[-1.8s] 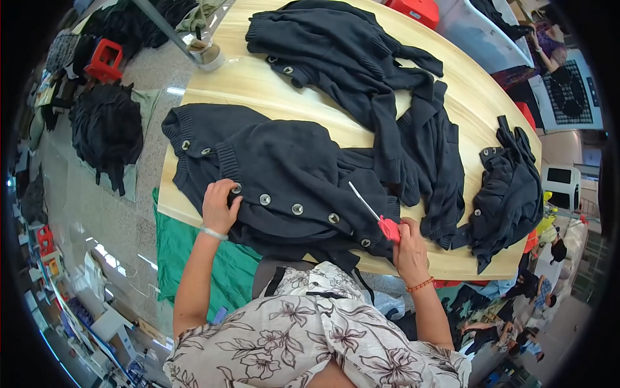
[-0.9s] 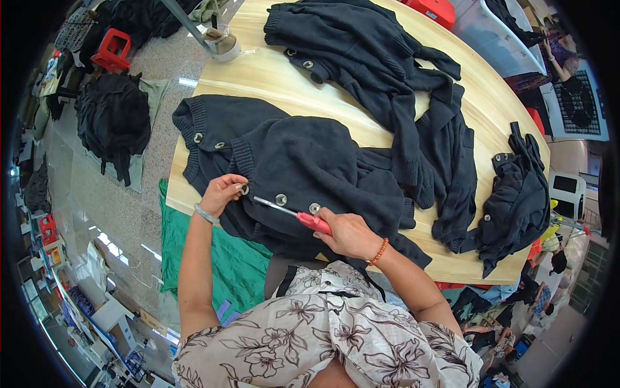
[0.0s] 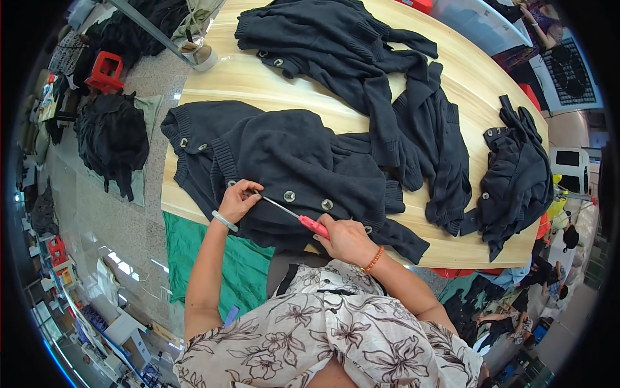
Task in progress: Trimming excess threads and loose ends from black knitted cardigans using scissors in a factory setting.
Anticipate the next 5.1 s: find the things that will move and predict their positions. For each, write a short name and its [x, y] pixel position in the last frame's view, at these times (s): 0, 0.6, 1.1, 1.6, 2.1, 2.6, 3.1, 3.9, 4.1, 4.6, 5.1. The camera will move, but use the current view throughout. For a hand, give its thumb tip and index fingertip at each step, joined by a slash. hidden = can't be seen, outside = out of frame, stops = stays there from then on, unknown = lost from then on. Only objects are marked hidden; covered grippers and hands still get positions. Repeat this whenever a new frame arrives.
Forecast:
red air blow gun with metal nozzle: [312, 225] [354, 224] [377, 227] [377, 240] [362, 186] [392, 230] [395, 252] [405, 256] [403, 251] [371, 237] [359, 242]
left hand: [257, 197]/[258, 190] [298, 196]/[296, 192] [325, 201]/[322, 198] [320, 208]/[316, 201] [307, 200]/[308, 197] [328, 213]/[330, 208] [343, 223]/[344, 216] [363, 223]/[359, 219] [294, 193]/[279, 183] [229, 182]/[228, 185] [240, 213]/[241, 217]
right hand: [318, 237]/[323, 224] [355, 237]/[362, 225] [374, 236]/[376, 227] [382, 252]/[386, 243] [361, 204]/[357, 182] [392, 240]/[392, 230] [394, 262]/[397, 255] [403, 265]/[406, 259] [400, 257]/[402, 251] [370, 244]/[368, 233] [362, 251]/[359, 240]

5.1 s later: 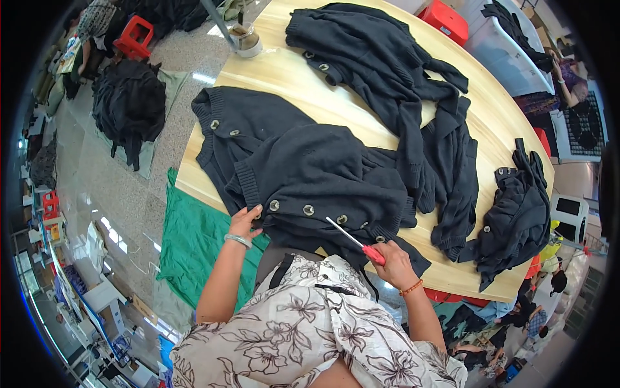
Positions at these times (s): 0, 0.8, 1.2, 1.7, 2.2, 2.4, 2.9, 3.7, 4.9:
red air blow gun with metal nozzle: [372, 253] [363, 268] [371, 238] [379, 196] [386, 153] [319, 184] [415, 190] [411, 237] [350, 236]
black buttoned knit cardigan: [315, 186] [328, 178] [337, 184] [456, 40] [387, 68] stops
black buttoned knit cardigan: [247, 124] [247, 124] [247, 124] [247, 124] [247, 124] [273, 152] [357, 180] [345, 197] [347, 192]
left hand: [260, 204]/[260, 209] [257, 191]/[258, 182] [421, 284]/[422, 199] outside [253, 117]/[244, 91] [245, 186]/[235, 146] [317, 195]/[317, 182] [282, 196]/[281, 181] [303, 200]/[306, 192]
right hand: [373, 261]/[372, 251] [370, 278]/[369, 268] [334, 249]/[331, 228] [496, 133]/[501, 116] [375, 162]/[387, 165] [310, 213]/[328, 187] [416, 208]/[420, 201] [409, 249]/[416, 239] [351, 248]/[358, 241]

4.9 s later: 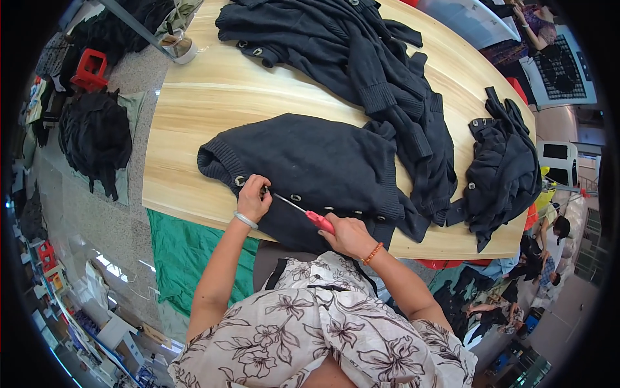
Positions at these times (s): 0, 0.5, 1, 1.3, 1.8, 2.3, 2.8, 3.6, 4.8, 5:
red air blow gun with metal nozzle: [319, 220] [313, 222] [344, 233] [351, 239] [360, 245] [366, 244] [380, 253] [395, 260] [419, 190] [415, 188]
black buttoned knit cardigan: [305, 175] [304, 175] [311, 177] [315, 179] [319, 176] [318, 176] [324, 178] [315, 176] [336, 170] [325, 168]
left hand: [265, 192]/[266, 183] [262, 193]/[265, 180] [288, 199]/[290, 194] [301, 207]/[299, 200] [317, 197]/[321, 195] [316, 201]/[318, 196] [345, 206]/[350, 204] [368, 218]/[373, 214] [235, 166]/[234, 157] [249, 162]/[243, 138]
right hand: [323, 232]/[329, 224] [317, 235]/[323, 227] [346, 245]/[352, 238] [352, 249]/[356, 241] [363, 254]/[370, 249] [365, 254]/[370, 249] [381, 263]/[386, 260] [392, 268]/[398, 265] [407, 207]/[408, 205] [401, 201]/[412, 193]

